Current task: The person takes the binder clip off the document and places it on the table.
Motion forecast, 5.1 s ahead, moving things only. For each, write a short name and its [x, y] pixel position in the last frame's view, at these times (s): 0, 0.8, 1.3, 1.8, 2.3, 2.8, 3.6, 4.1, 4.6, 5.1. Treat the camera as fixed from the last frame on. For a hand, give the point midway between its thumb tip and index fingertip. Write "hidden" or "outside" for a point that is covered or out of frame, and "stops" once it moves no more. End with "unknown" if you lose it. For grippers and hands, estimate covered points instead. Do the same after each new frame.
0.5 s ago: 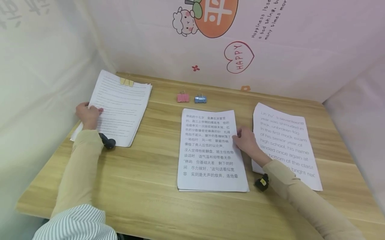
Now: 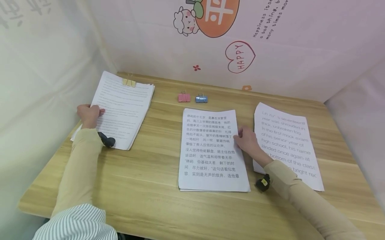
white paper document with small print: [118, 110] [122, 112] [126, 114] [131, 118] [135, 121] [139, 123] [140, 125] [141, 126] stops
yellow binder clip: [129, 83] [129, 82] [132, 82] [137, 83] [141, 85] [145, 87] [147, 88] [147, 89] [149, 91] [150, 90]
left hand: [98, 107] [101, 109] [107, 112] [110, 115] [114, 117] [119, 118] [120, 118] [121, 119] stops
right hand: [240, 135] [240, 134] [240, 134] [240, 133] [239, 129] [213, 125] [185, 122] [178, 118] [174, 115] [175, 111]

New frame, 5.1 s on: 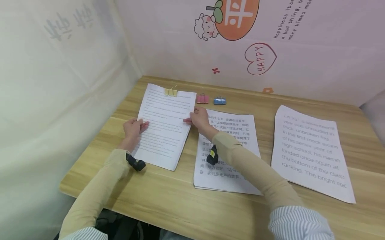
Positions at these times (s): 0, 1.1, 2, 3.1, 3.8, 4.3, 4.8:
white paper document with small print: [163, 127] [161, 131] [160, 132] [161, 135] stops
yellow binder clip: [171, 92] [170, 96] [170, 96] [173, 93] [175, 89] [178, 91] [178, 97]
left hand: [146, 119] [167, 84] [175, 87] [176, 83] [180, 84] [182, 86] [183, 89]
right hand: [194, 111] [195, 112] [194, 116] [194, 118] stops

